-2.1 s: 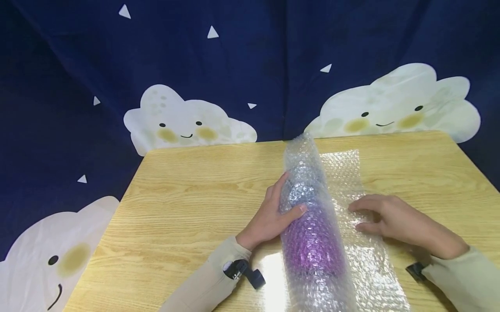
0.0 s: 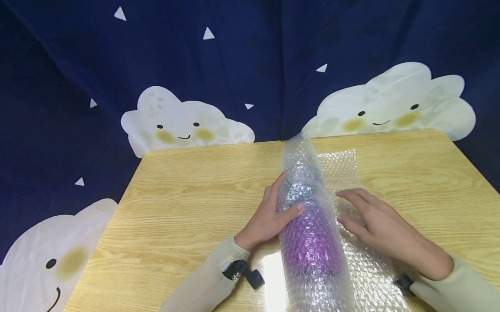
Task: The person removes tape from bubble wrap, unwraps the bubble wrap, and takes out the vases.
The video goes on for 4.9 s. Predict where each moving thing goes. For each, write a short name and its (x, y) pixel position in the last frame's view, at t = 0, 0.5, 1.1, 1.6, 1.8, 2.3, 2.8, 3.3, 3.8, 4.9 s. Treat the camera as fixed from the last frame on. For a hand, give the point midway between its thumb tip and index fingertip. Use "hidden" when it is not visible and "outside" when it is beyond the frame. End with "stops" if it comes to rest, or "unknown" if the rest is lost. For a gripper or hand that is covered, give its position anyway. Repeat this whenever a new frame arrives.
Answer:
right hand: (339, 206) (338, 213) (337, 225) (340, 233) stops

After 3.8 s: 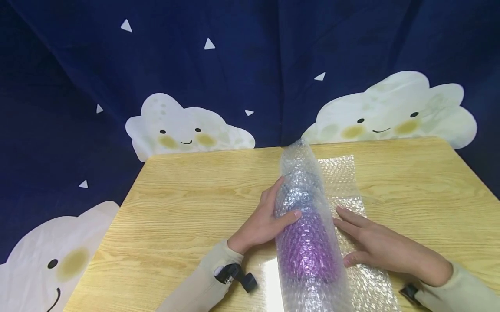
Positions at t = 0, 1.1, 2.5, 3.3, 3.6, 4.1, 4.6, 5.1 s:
left hand: (293, 193) (294, 191) (327, 228) (325, 229) (325, 233) unknown

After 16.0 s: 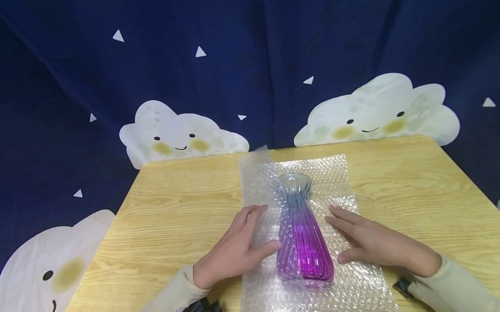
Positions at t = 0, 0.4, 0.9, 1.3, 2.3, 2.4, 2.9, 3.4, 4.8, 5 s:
left hand: (275, 223) (280, 222) (282, 218) (285, 221) (281, 220) (280, 220) (275, 223) (267, 225) (245, 227) (243, 227)

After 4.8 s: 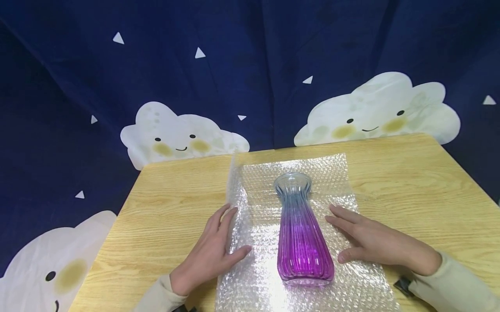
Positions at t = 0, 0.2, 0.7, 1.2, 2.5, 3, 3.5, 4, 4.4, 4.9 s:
clear bubble wrap sheet: (293, 229) (292, 229) (291, 229) (292, 230) (288, 230) (286, 230) (284, 230) (282, 230) stops
left hand: (246, 227) (244, 227) (241, 230) (239, 230) (237, 233) (229, 235) (222, 235) (215, 240) (210, 247) (209, 251)

